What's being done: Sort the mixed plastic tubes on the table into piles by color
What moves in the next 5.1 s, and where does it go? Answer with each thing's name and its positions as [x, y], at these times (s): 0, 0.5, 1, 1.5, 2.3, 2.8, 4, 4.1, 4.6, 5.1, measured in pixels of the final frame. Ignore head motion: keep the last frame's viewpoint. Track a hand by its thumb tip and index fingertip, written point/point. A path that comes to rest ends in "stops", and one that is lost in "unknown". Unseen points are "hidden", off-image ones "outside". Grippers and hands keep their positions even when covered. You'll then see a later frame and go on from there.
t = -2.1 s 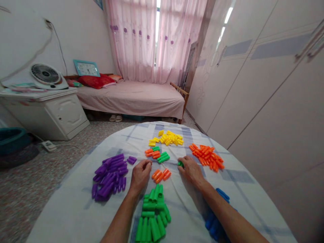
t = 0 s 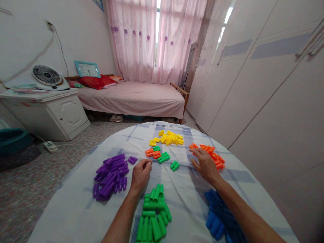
small bunch of orange tubes: [153, 154] [150, 154] [152, 155] [195, 138] hidden hidden hidden hidden hidden hidden
green two-tube block: [156, 148] [156, 148] [156, 148] [156, 148] [156, 148] [156, 148] [160, 154] [160, 171] hidden hidden
pile of green tubes: [154, 214] [154, 214] [154, 214] [154, 214] [154, 214] [154, 214] [154, 214] [154, 214] [161, 211] [160, 224]
left hand: [150, 164]/[153, 164] [150, 163]/[153, 163] [150, 162]/[152, 162] [150, 163]/[153, 163] [151, 163]/[153, 163] [151, 164]/[154, 164] [161, 157]/[159, 149] [160, 176]/[160, 168] outside/[170, 202] [173, 163]/[173, 154]
right hand: [193, 158]/[190, 151] [152, 156]/[150, 151] [156, 156]/[151, 153] [199, 141]/[195, 136] [190, 145]/[188, 143] [183, 176]/[180, 169] [182, 177]/[179, 169] [182, 177]/[179, 169] [181, 177]/[178, 170] [186, 172]/[183, 167]

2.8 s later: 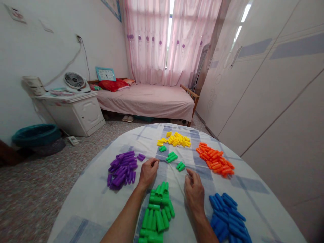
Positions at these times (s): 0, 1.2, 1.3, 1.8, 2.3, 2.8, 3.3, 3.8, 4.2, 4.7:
green two-tube block: [163, 149] [166, 154] [165, 169] hidden hidden hidden hidden hidden hidden hidden
green three-tube block: [172, 157] [172, 157] [172, 157] [172, 157] [175, 153] [173, 184] hidden hidden hidden hidden
green two-tube block: [181, 167] [181, 167] [181, 167] [181, 167] [181, 167] [181, 167] [181, 167] [182, 165] [154, 205] hidden
pile of green tubes: [157, 211] [157, 211] [157, 211] [166, 206] [164, 216] [164, 216] [164, 216] [164, 216] [163, 209] [161, 205]
left hand: [158, 162]/[161, 163] [167, 156]/[166, 149] [165, 173]/[166, 166] [174, 240]/[174, 199] [179, 163]/[179, 154] [175, 189]/[184, 179] [181, 190]/[185, 183] [182, 168]/[183, 166] [158, 209]/[165, 201] [162, 173]/[163, 165]
right hand: [189, 177]/[186, 170] [187, 178]/[185, 170] [187, 178]/[184, 170] [186, 177]/[184, 171] [191, 173]/[189, 168] [193, 173]/[190, 168] [195, 173]/[191, 168] [196, 174]/[192, 168] [193, 174]/[190, 168] [175, 164]/[175, 159]

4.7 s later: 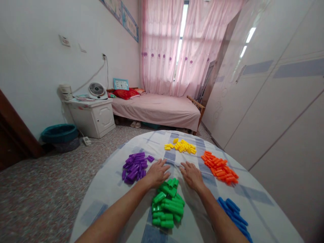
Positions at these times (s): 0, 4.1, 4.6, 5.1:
pile of purple tubes: [135, 167] [135, 167] [135, 167] [128, 179]

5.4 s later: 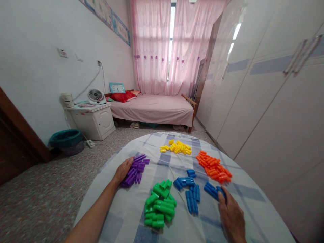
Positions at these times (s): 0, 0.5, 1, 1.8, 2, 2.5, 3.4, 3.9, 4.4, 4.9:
pile of purple tubes: [135, 170] [162, 179] [162, 183] stops
pile of blue tubes: [194, 192] [192, 191] [193, 192] [193, 192] [191, 192] [176, 186] stops
pile of orange tubes: [214, 167] [214, 167] [214, 167] [201, 166] [196, 166] [191, 167] [183, 173] [178, 167] stops
pile of yellow tubes: [178, 148] [178, 148] [178, 148] [178, 148] [178, 148] [178, 148] [178, 148] [177, 148] [173, 156] [176, 160]
left hand: [133, 159]/[135, 157] [165, 166]/[167, 166] [158, 159]/[159, 156] [149, 162]/[153, 158] [150, 161]/[153, 158] [149, 161]/[153, 158] [151, 158]/[152, 158] stops
right hand: [220, 192]/[221, 187] [216, 192]/[218, 186] [216, 181]/[213, 172] [205, 172]/[205, 167] [196, 174]/[195, 168] [203, 156]/[200, 152] [183, 166]/[179, 161] [179, 141]/[180, 138] [173, 155]/[172, 153] [169, 139]/[169, 138]

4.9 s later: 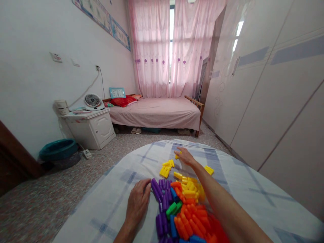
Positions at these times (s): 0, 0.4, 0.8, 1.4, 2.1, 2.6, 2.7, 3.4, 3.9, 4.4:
pile of purple tubes: [163, 211] [163, 211] [157, 241] outside outside outside outside outside outside outside
pile of orange tubes: [195, 219] [195, 219] [195, 219] [209, 240] outside outside outside outside outside outside
pile of yellow tubes: [187, 186] [186, 188] [178, 204] [181, 196] [195, 235] [188, 216] [189, 216] [188, 208] [192, 207] [192, 207]
left hand: [150, 184]/[153, 181] [150, 183]/[152, 178] [151, 184]/[153, 182] [160, 191]/[164, 185] outside outside/[153, 233] outside/[162, 232] [165, 239]/[171, 221] outside outside
right hand: [175, 152]/[175, 149] [162, 177]/[162, 175] [185, 195]/[178, 191] [194, 184]/[190, 184] outside outside/[227, 239] outside/[226, 237] outside outside outside

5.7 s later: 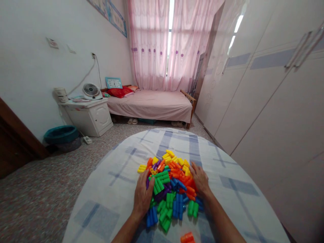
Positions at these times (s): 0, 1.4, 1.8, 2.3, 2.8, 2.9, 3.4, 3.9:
pile of orange tubes: [182, 178] [179, 187] [177, 198] [177, 192] [176, 198] [177, 200] [173, 200] [175, 203]
pile of yellow tubes: [174, 161] [171, 156] [171, 156] [169, 157] [170, 175] [170, 177] [170, 173] [171, 179]
left hand: [152, 178]/[150, 170] [152, 167]/[154, 162] [157, 166]/[159, 163] [150, 155]/[153, 153] [164, 150]/[167, 155] [166, 151]/[168, 158] [172, 201]/[176, 181] outside/[167, 214]
right hand: [190, 170]/[188, 166] [179, 161]/[177, 159] [164, 177]/[161, 168] [176, 147]/[175, 146] [167, 152]/[168, 159] [166, 155]/[168, 161] [174, 204]/[170, 188] outside/[173, 222]

